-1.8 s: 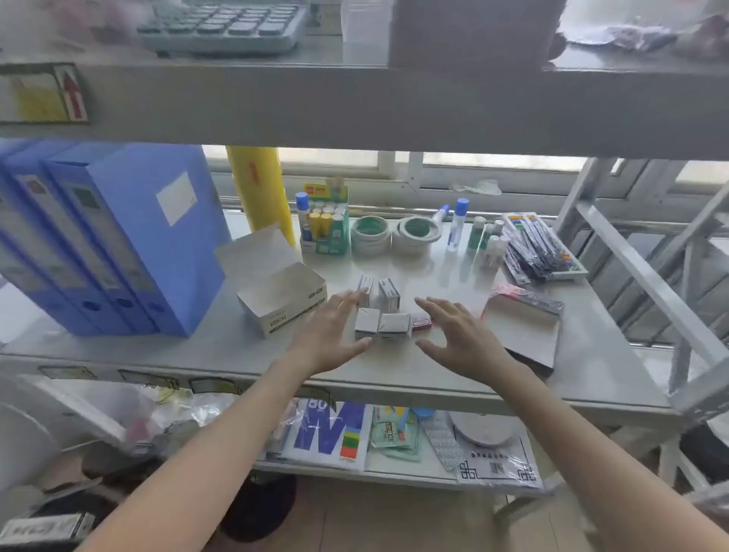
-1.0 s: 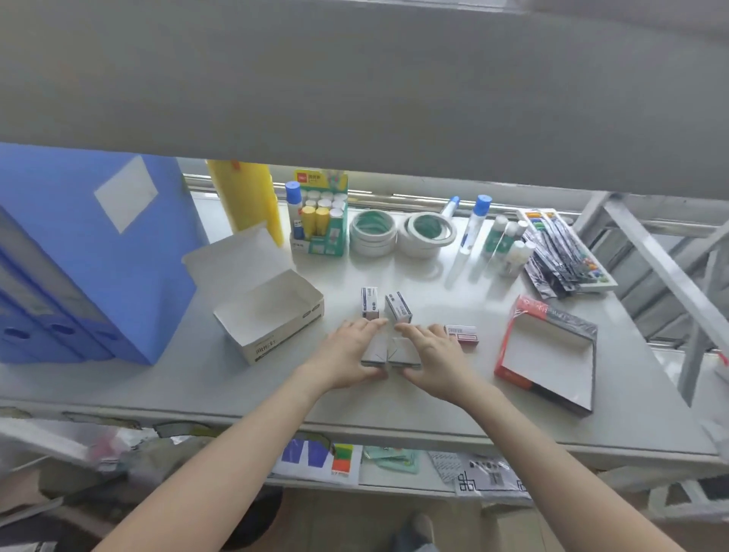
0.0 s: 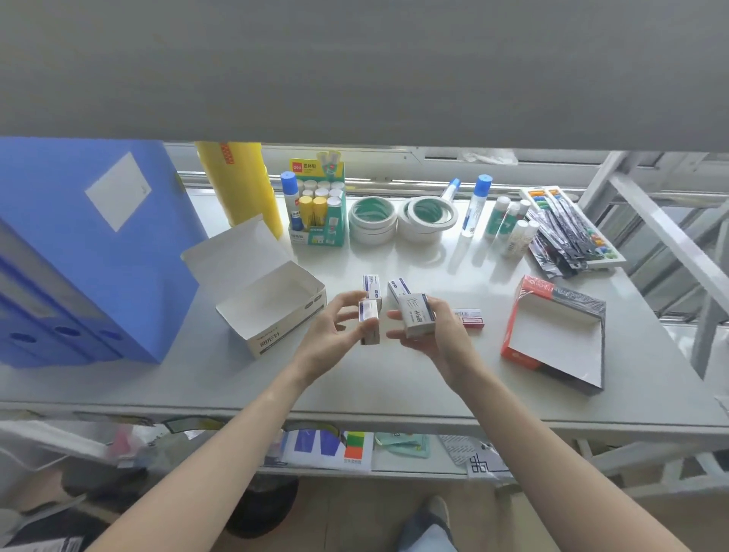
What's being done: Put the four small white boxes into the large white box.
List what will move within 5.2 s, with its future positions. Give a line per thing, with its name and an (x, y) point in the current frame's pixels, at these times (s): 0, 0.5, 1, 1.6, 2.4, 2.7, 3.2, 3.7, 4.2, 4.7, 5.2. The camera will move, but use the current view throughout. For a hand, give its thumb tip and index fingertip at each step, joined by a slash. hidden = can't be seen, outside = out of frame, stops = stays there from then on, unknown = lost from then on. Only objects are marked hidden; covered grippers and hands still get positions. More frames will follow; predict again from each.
small white paper clip box: (417, 314) (408, 330) (417, 323) (403, 305) (365, 303) (345, 312) (268, 309) (262, 293) (313, 307) (313, 316) (318, 309)
large white lidded box: (271, 306) (271, 306) (271, 306) (271, 306) (271, 306) (271, 306) (291, 294) (285, 336) (306, 345) (297, 335) (300, 326)
left hand: (377, 316)/(371, 294) (365, 308)/(356, 288) (367, 327)/(365, 297) (381, 324)/(369, 294) (383, 325)/(364, 279) (363, 326)/(358, 298) (297, 322)/(279, 298) (292, 303)/(269, 288) (332, 317)/(316, 298) (327, 333)/(318, 308) (324, 330)/(297, 297)
right hand: (426, 303)/(400, 300) (403, 301)/(394, 306) (417, 299)/(401, 305) (410, 290)/(408, 288) (372, 287)/(380, 291) (343, 296)/(354, 298) (321, 280)/(307, 273) (323, 308)/(322, 315) (335, 323)/(353, 327) (341, 328)/(345, 305) (343, 324)/(345, 302)

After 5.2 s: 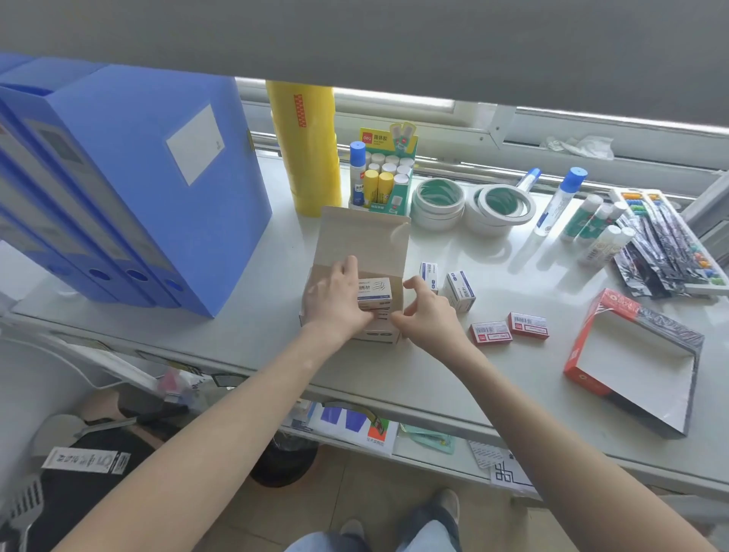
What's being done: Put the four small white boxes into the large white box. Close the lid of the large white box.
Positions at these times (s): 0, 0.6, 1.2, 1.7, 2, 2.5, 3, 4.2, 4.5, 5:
small white paper clip box: (428, 275) (428, 275) (428, 275) (428, 275) (428, 275) (432, 279) (440, 268) (371, 281) stops
small white paper clip box: (459, 290) (459, 290) (459, 290) (459, 290) (459, 290) (457, 285) (478, 272) (420, 282) (419, 277) (399, 265)
left hand: (374, 313)/(350, 274) (374, 306)/(364, 282) (375, 310)/(371, 295) (377, 308)/(373, 290) (378, 294)/(361, 277) (432, 294)/(434, 247) (452, 279)/(435, 238) (399, 301)/(364, 263) (398, 309)/(375, 254) (398, 299)/(371, 265)
right hand: (396, 311)/(399, 287) (394, 309)/(397, 288) (393, 298)/(401, 285) (392, 299)/(402, 287) (403, 286)/(412, 282) (449, 301)/(462, 265) (475, 283)/(483, 262) (422, 278)/(420, 272) (422, 274)/(419, 255) (407, 254)/(415, 256)

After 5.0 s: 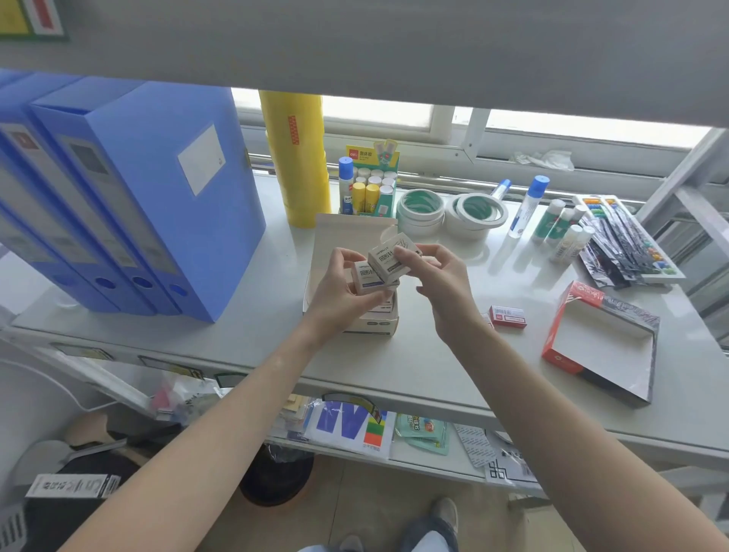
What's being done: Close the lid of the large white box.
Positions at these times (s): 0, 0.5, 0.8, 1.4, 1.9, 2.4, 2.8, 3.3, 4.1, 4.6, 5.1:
small white paper clip box: (369, 279) (359, 275) (357, 278) (342, 290) (344, 303) (345, 299) (343, 296) (343, 296) (343, 296) (343, 296) hidden
small white paper clip box: (391, 258) (380, 260) (373, 262) (340, 274) (344, 284) (345, 283) (344, 281) (344, 279) (344, 279) (344, 279) hidden
left hand: (391, 292)/(365, 262) (389, 282)/(361, 260) (382, 284)/(355, 262) (351, 292)/(347, 255) (339, 296)/(341, 270) (338, 295)/(333, 259) (319, 292)/(320, 267) (328, 287)/(325, 267) (334, 293)/(325, 265) (313, 263)/(301, 238) (302, 296)/(310, 264)
right hand: (397, 249)/(404, 252) (378, 255)/(391, 261) (370, 261)/(388, 257) (367, 261)/(371, 265) (375, 276)/(399, 272) (373, 282)/(378, 281) (371, 277)/(381, 275) (371, 286)/(379, 270) (369, 281)/(381, 269) (407, 260)/(388, 260) (398, 277)/(393, 270)

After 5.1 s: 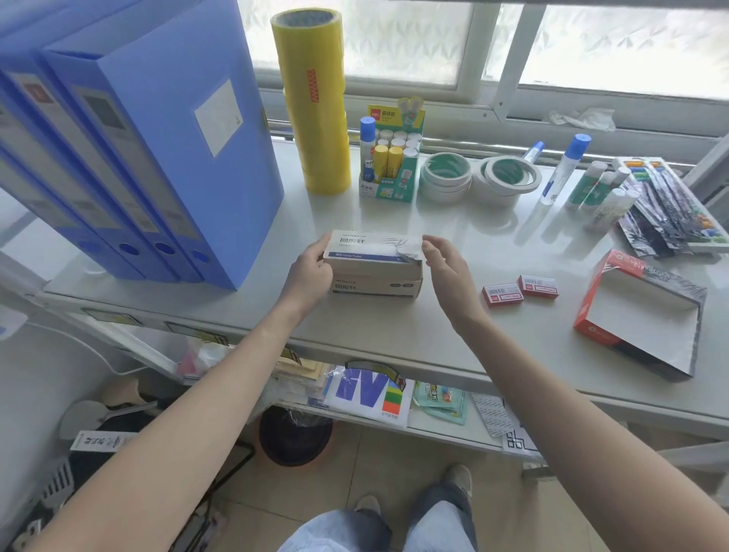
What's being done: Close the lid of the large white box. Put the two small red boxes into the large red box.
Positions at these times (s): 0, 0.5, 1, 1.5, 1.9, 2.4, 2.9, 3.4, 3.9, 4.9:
large white lidded box: (375, 265) (379, 262) (379, 261) (384, 260) (353, 243) (334, 236) (325, 237) stops
small red staple box: (502, 295) (502, 295) (502, 295) (502, 295) (502, 295) (502, 295) (502, 295) (502, 295) (506, 296) (536, 265)
small red staple box: (539, 287) (539, 287) (539, 287) (539, 287) (539, 287) (539, 287) (539, 287) (539, 287) (537, 286) (587, 271)
left hand: (324, 264)/(332, 231) (351, 269)/(357, 233) (368, 279)/(362, 248) (365, 284)/(345, 255) (337, 267)/(328, 239) (320, 262)/(303, 230) (359, 231)/(344, 186) (489, 285)/(483, 252) (507, 306)/(500, 278) (512, 244)/(535, 261)
right hand: (425, 244)/(419, 237) (414, 259)/(413, 245) (417, 265)/(414, 253) (408, 273)/(427, 249) (379, 254)/(391, 243) (355, 245)/(372, 235) (396, 242)/(409, 225) (541, 290)/(533, 267) (546, 289)/(536, 275) (603, 252)/(573, 268)

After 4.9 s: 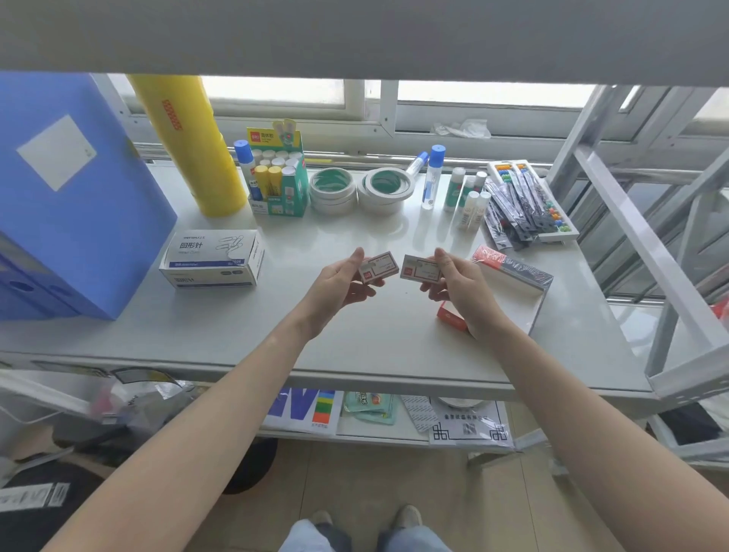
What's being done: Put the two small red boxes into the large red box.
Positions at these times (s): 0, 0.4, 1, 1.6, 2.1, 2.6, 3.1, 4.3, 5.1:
small red staple box: (378, 267) (376, 261) (384, 269) (386, 264) (388, 254) (406, 263) (437, 275) (502, 289) (472, 297)
small red staple box: (420, 269) (418, 263) (437, 254) (427, 258) (410, 253) (409, 257) (439, 265) (506, 281) (477, 288)
large red and black open box: (503, 294) (503, 294) (503, 294) (503, 294) (503, 294) (503, 294) (503, 294) (485, 304) (479, 314)
left hand: (359, 251)/(384, 264) (373, 268)/(371, 262) (389, 279)/(379, 253) (400, 282)/(388, 247) (413, 265)/(396, 241) (398, 258)/(401, 240) (417, 258)/(429, 245) (451, 289)/(464, 270) (445, 312)/(459, 286)
right hand: (437, 250)/(417, 267) (434, 248)/(414, 263) (428, 262)/(435, 254) (423, 259)/(435, 246) (412, 253)/(428, 258) (422, 256)/(421, 257) (450, 262)/(450, 262) (492, 297)/(496, 277) (473, 303)/(471, 292)

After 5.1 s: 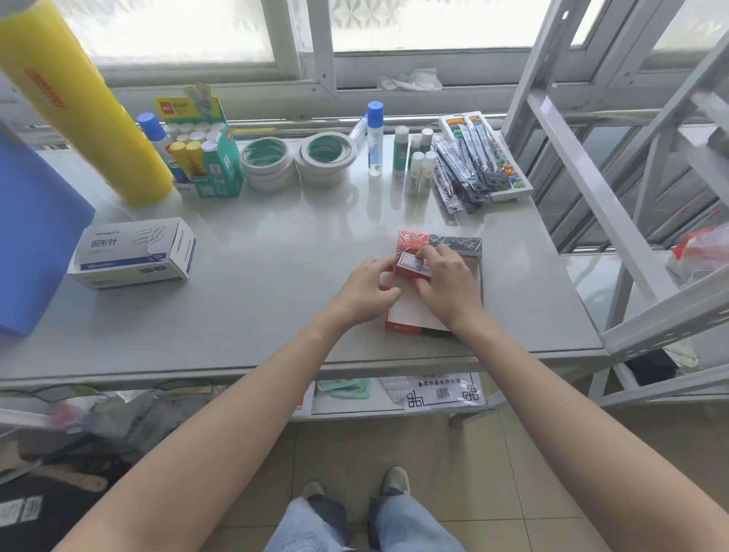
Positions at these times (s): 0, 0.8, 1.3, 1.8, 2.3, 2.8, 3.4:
small red staple box: (410, 272) (408, 269) (399, 270) (399, 270) (271, 256) (229, 265) (234, 266)
small red staple box: (413, 263) (409, 259) (400, 260) (400, 260) (269, 245) (227, 254) (232, 256)
large red and black open box: (433, 285) (428, 286) (426, 285) (414, 284) (299, 268) (245, 277) (240, 281)
left hand: (392, 288)/(407, 258) (387, 293)/(398, 266) (387, 289)/(386, 262) (372, 285)/(378, 274) (261, 272)/(266, 259) (213, 282)/(210, 259) (192, 279)/(170, 242)
right hand: (422, 275)/(421, 263) (435, 269)/(425, 257) (431, 271)/(423, 246) (459, 272)/(458, 259) (353, 251)/(345, 235) (299, 260)/(305, 241) (282, 276)/(295, 245)

